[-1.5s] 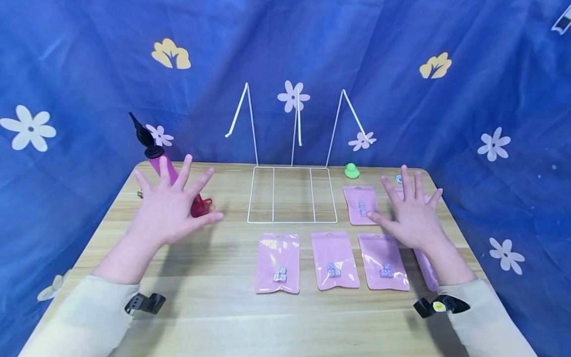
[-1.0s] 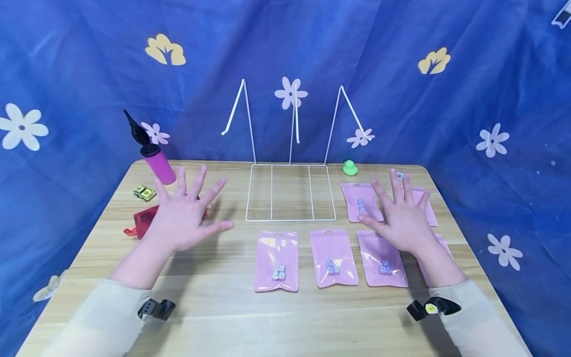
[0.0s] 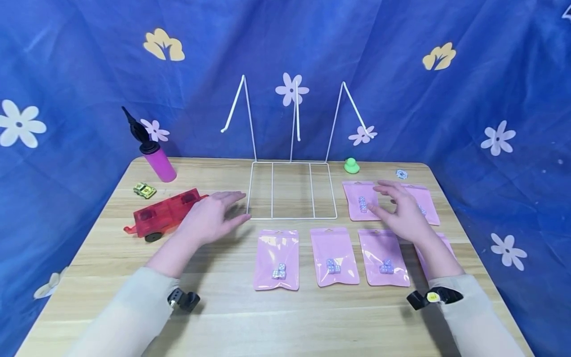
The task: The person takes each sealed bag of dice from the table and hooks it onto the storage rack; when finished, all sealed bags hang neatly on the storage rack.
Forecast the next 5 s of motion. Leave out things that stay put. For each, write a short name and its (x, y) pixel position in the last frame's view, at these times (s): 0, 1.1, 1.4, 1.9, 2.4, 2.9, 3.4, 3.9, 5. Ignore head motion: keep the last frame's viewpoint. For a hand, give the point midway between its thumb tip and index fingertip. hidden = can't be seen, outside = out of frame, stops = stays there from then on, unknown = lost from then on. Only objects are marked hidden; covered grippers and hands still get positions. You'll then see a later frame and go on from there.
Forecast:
pink sealed bag of dice: (362, 200) (362, 200) (362, 200) (362, 200) (362, 200) (364, 200) (365, 200) (366, 195) (386, 182)
left hand: (232, 205) (240, 215) stops
right hand: (357, 196) (368, 192) (366, 194) (361, 195) (358, 198) (361, 201) (364, 200) (364, 196) (382, 188)

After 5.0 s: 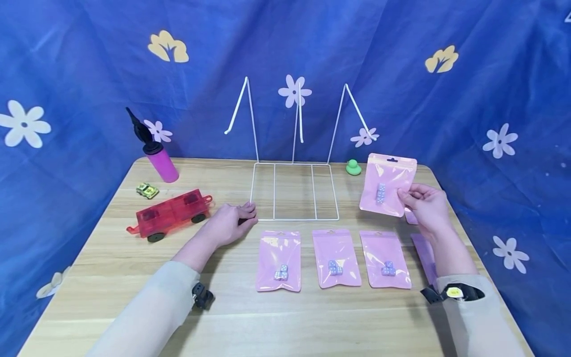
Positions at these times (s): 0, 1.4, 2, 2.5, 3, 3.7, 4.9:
pink sealed bag of dice: (388, 184) (388, 175) (373, 169) (366, 166) (362, 156) (354, 139) (350, 119)
right hand: (384, 190) (386, 180) (371, 174) (365, 171) (359, 161) (351, 144) (349, 130)

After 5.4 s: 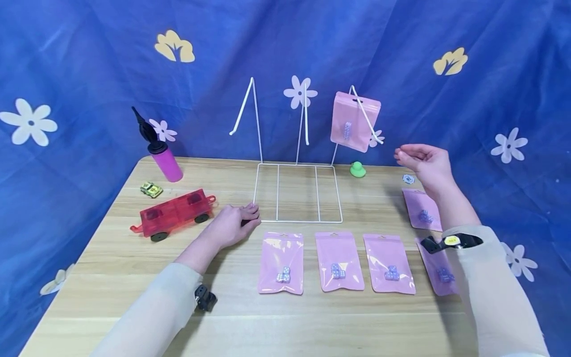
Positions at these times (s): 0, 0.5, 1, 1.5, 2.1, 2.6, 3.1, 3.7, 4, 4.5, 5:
pink sealed bag of dice: (423, 210) (423, 210) (423, 210) (425, 209) (424, 208) (425, 200) (437, 180) (448, 161) (451, 156) (438, 149) (400, 152)
right hand: (384, 151) (413, 177) (428, 201) (428, 210) (423, 212) (420, 206) (430, 193) (433, 179) (432, 175) (412, 171) (382, 171)

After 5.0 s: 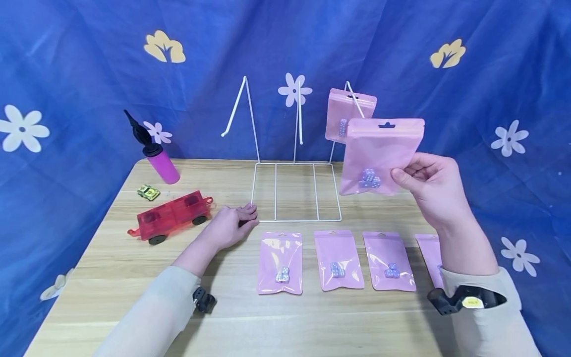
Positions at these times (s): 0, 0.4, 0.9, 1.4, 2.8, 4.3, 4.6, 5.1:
pink sealed bag of dice: (380, 157) (356, 163) (326, 171) (307, 172) (301, 154) (299, 124) (298, 122) (299, 120)
right hand: (378, 169) (353, 174) (327, 182) (311, 183) (301, 163) (296, 132) (298, 131) (320, 149)

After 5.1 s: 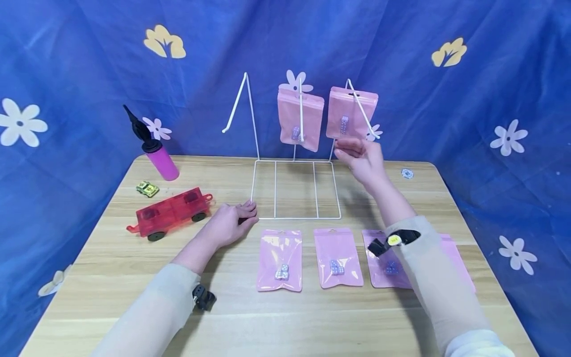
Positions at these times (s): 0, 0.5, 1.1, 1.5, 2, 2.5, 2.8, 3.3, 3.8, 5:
pink sealed bag of dice: (452, 260) (452, 260) (452, 260) (452, 260) (445, 263) (444, 265) (442, 259) (434, 233) (422, 203) (324, 188)
right hand: (321, 147) (365, 177) (428, 213) (439, 235) (441, 254) (445, 256) (440, 252) (438, 232) (423, 204) (329, 189)

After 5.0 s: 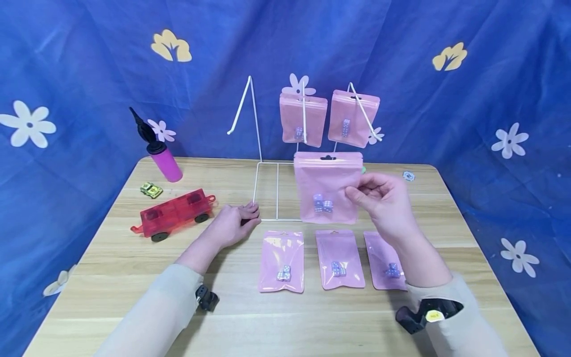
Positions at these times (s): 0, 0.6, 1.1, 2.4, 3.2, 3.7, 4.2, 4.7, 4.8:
pink sealed bag of dice: (328, 187) (261, 184) (232, 171) (242, 133) (248, 121) stops
right hand: (332, 190) (271, 184) (239, 172) (241, 134) (249, 123) (267, 139) (301, 170) (353, 194) (361, 200)

